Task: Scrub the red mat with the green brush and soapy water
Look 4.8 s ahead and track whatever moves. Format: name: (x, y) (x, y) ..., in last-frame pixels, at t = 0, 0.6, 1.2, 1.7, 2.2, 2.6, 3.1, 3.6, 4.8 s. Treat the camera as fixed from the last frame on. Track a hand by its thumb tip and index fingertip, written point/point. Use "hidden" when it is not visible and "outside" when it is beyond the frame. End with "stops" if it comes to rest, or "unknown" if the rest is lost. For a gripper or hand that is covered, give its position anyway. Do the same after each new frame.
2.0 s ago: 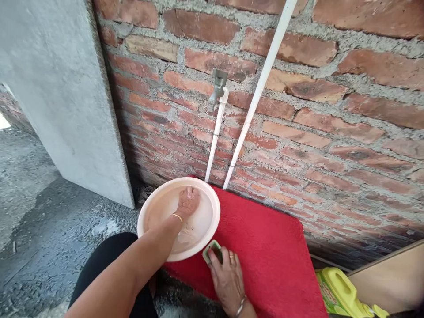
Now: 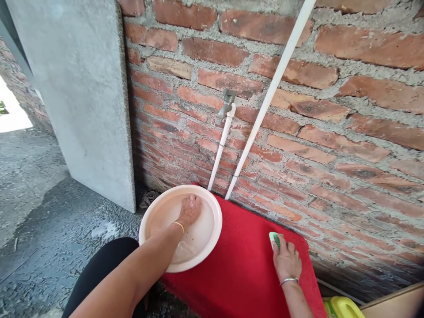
green scrub brush: (276, 242) (235, 212) (296, 251) (230, 238) (230, 257) (229, 277) (314, 292) (257, 272) (272, 273)
right hand: (274, 241)/(277, 235) (236, 215)/(236, 208) (294, 247)/(298, 243) (232, 243)/(229, 232) unknown

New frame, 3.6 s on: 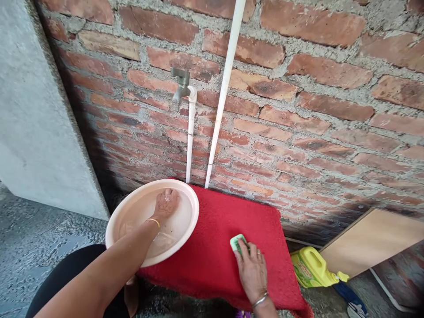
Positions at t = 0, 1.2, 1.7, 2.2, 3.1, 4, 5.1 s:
green scrub brush: (239, 246) (251, 244) (227, 253) (284, 262) (232, 227) (203, 244) (217, 239)
left hand: (176, 197)/(174, 197) (176, 196)/(176, 196) (176, 196)/(175, 197) (177, 196)/(176, 197) (177, 196)/(176, 196) (177, 196)/(176, 196) (182, 199)/(183, 200)
right hand: (239, 252)/(238, 240) (249, 248)/(252, 238) (230, 259)/(229, 245) (281, 256)/(287, 251) (230, 231)/(231, 222) (207, 250)/(201, 240) (251, 235)/(255, 226)

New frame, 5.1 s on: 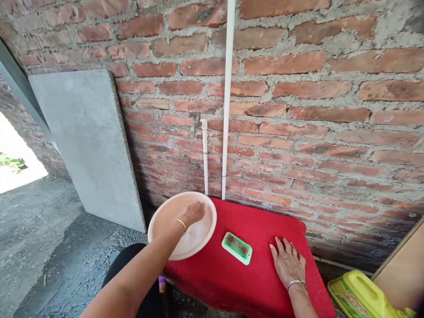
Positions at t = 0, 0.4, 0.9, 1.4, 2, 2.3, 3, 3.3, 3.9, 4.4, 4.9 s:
green scrub brush: (237, 248) (237, 248) (234, 251) (242, 218) (238, 217) (253, 248) (245, 271) (241, 236) (238, 233) (231, 245) (244, 262)
left hand: (203, 209)/(204, 211) (238, 210)/(237, 212) (236, 265)/(241, 242) (243, 223)/(240, 213) (240, 222)/(237, 212) (254, 256)/(255, 237) (245, 282)/(248, 258) (242, 244)/(241, 229) (238, 240)/(238, 226) (230, 251)/(232, 236) (243, 270)/(246, 251)

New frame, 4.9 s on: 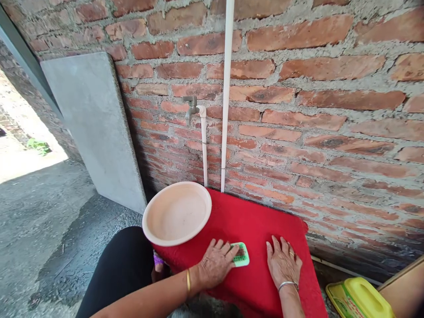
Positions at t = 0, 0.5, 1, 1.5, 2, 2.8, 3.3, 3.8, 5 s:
green scrub brush: (236, 255) (249, 242) (234, 214) (225, 225) (228, 245) (240, 215) (252, 226) (234, 213) (244, 224)
left hand: (235, 262)/(239, 244) (246, 246)/(248, 231) (234, 222)/(234, 211) (224, 232)/(226, 219) (224, 252)/(230, 237) (239, 220)/(242, 210) (248, 230)/(252, 220) (231, 218)/(232, 208) (242, 230)/(247, 221)
right hand: (269, 244)/(274, 236) (270, 244)/(274, 237) (270, 244)/(274, 236) (269, 244)/(274, 236) (269, 244)/(274, 236) (269, 245)/(273, 237) (269, 245)/(273, 237) (270, 244)/(274, 237) (303, 257)/(314, 257)

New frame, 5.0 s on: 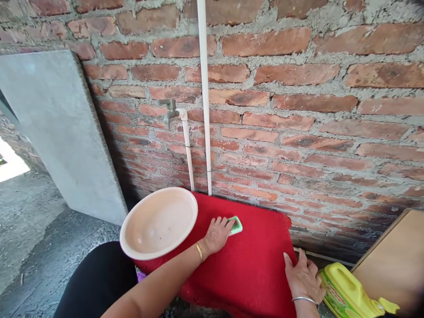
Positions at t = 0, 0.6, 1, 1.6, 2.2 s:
green scrub brush: (232, 226) (234, 255) (251, 233) (249, 215) (223, 236)
left hand: (229, 232)/(234, 222) (228, 261)/(238, 249) (245, 239)/(251, 228) (245, 221)/(249, 212) (215, 242)/(220, 228)
right hand: (288, 251)/(298, 250) (287, 250)/(293, 257) (287, 249)/(294, 260) stops

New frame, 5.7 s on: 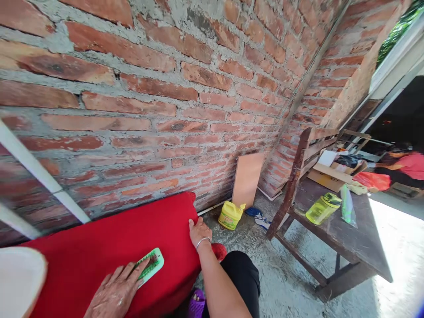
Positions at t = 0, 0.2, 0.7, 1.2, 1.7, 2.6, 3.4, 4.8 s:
green scrub brush: hidden (134, 246) (141, 257) (164, 275) (162, 244) (134, 236) (135, 218) (169, 218)

